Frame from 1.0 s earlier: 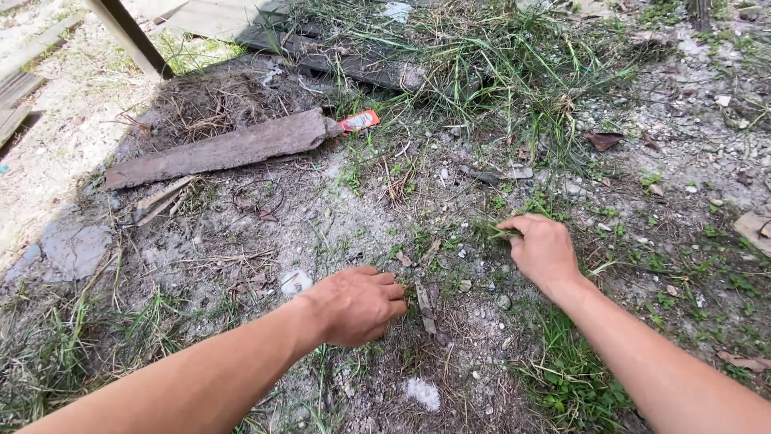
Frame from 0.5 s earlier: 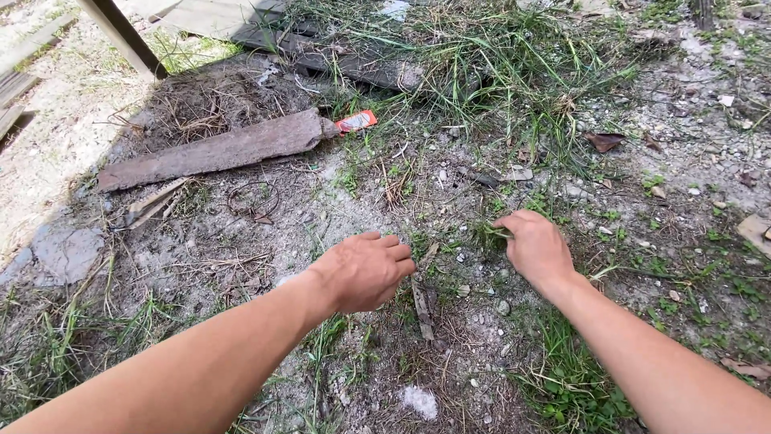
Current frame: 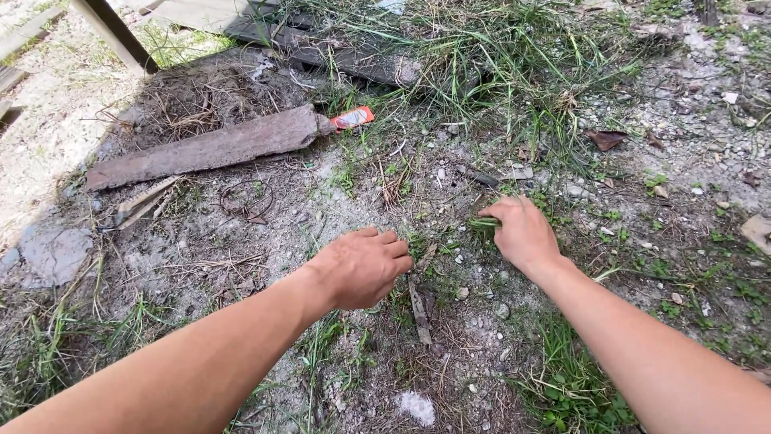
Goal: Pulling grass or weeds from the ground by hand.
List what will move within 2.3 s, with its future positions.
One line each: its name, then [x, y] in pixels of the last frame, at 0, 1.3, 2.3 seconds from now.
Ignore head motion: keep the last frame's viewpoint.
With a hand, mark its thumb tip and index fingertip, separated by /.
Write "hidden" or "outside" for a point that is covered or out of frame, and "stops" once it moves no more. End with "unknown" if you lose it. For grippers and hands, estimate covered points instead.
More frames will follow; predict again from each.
small bunch of green weeds: [484, 225] [518, 217] [537, 229]
left hand: [392, 278]/[393, 270] [393, 275]/[393, 273] [380, 286]/[381, 283]
right hand: [504, 224]/[484, 216] [546, 218]/[523, 198] [567, 232]/[541, 216]

